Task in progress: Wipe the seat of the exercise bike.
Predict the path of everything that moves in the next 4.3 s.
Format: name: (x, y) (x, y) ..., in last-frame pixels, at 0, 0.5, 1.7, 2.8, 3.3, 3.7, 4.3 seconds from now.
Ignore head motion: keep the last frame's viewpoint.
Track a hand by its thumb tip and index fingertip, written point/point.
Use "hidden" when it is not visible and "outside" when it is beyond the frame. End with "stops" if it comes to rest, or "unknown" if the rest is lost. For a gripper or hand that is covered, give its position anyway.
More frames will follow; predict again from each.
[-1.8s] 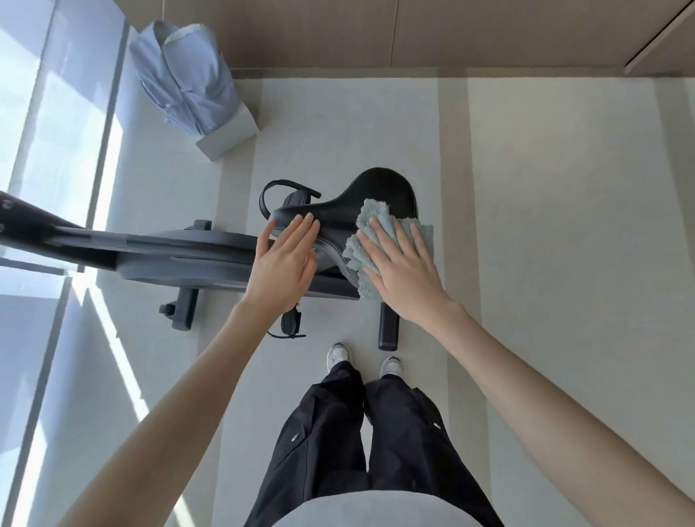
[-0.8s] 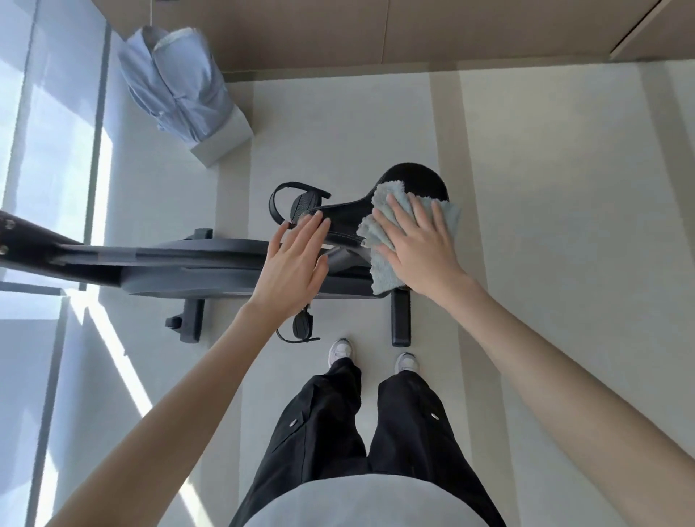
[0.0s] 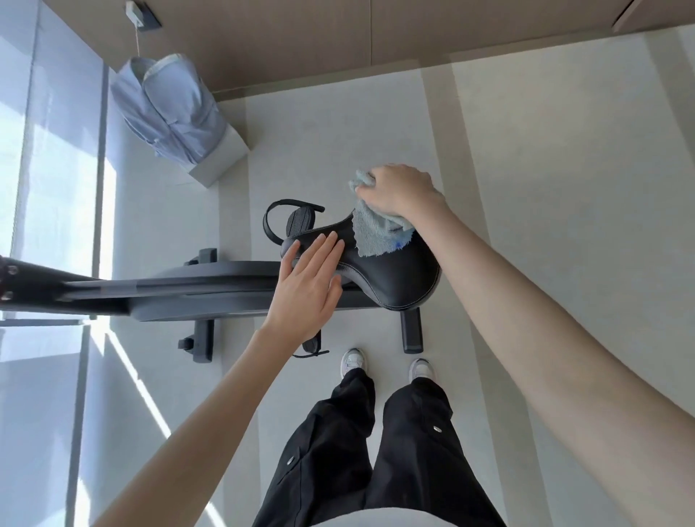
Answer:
gray-green cleaning cloth: (381, 217) (407, 257) (350, 265) (400, 254) (390, 226) (407, 234) (417, 231)
left hand: (334, 274)/(335, 245) (335, 280)/(336, 248) (285, 309)/(277, 276) (344, 273)/(331, 242) (359, 275)/(349, 241) (372, 268)/(367, 233) (366, 267)/(370, 235)
right hand: (359, 185)/(371, 186) (396, 265)/(414, 228) (346, 304)/(328, 276) (385, 246)/(369, 220) (378, 228)/(385, 201) (405, 229)/(414, 202) (421, 227)/(424, 194)

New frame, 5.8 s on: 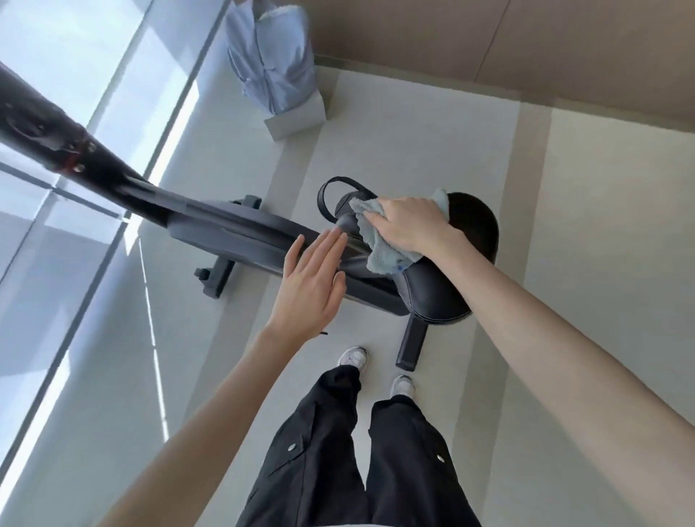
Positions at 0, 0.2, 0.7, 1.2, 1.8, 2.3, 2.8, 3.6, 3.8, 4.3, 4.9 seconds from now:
gray-green cleaning cloth: (395, 234) (362, 235) (403, 249) (450, 289) (436, 215) (445, 275) (358, 231) (440, 238) (441, 219) (443, 273) (426, 253)
left hand: (339, 268)/(341, 235) (320, 266)/(321, 232) (330, 268)/(331, 234) (373, 267)/(372, 238) (369, 267)/(372, 237) (361, 267)/(369, 238) (300, 254)/(301, 222) (365, 255)/(365, 227) (364, 256)/(366, 225) (359, 258)/(365, 223) (358, 257)/(364, 223)
right hand: (366, 207)/(382, 211) (331, 225)/(337, 213) (382, 283)/(369, 257) (439, 307)/(435, 272) (423, 196)/(445, 182) (435, 297)/(447, 262) (335, 237)/(330, 213) (444, 216)/(456, 192) (446, 193)/(449, 196) (439, 277)/(468, 250) (391, 278)/(408, 229)

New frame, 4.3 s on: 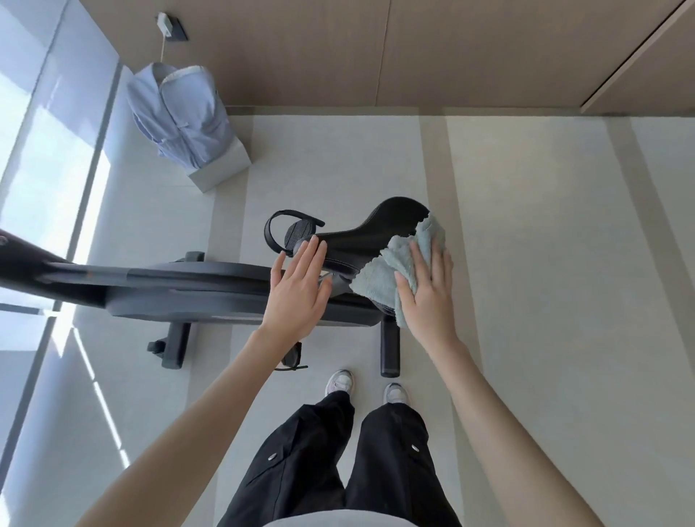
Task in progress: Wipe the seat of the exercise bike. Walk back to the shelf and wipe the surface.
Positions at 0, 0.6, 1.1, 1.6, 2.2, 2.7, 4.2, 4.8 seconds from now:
gray-green cleaning cloth: (401, 267) (381, 255) (414, 284) (651, 415) outside hidden hidden hidden
left hand: (324, 275)/(320, 242) (323, 274)/(320, 243) (346, 275)/(340, 244) (582, 329)/(601, 292) outside outside unknown
right hand: (398, 272)/(414, 242) (357, 286)/(360, 238) (426, 318)/(410, 276) (622, 398)/(643, 379) outside unknown

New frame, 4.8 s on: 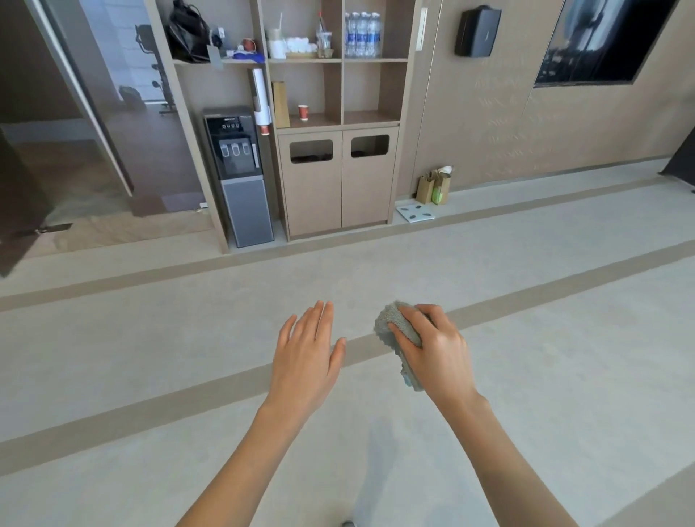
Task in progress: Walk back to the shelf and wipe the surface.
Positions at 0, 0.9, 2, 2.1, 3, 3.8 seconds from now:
gray-green cleaning cloth: (401, 339) (393, 167) (351, 116) (347, 114) (311, 104) (304, 124)
left hand: (339, 339)/(327, 305) (364, 168)/(355, 160) (334, 122)/(328, 116) (331, 120)/(325, 115) (305, 102)/(299, 101) (301, 111)/(296, 107)
right hand: (396, 328)/(402, 314) (392, 164)/(393, 158) (349, 113)/(349, 111) (345, 111)/(345, 109) (311, 103)/(310, 100) (304, 127)/(304, 124)

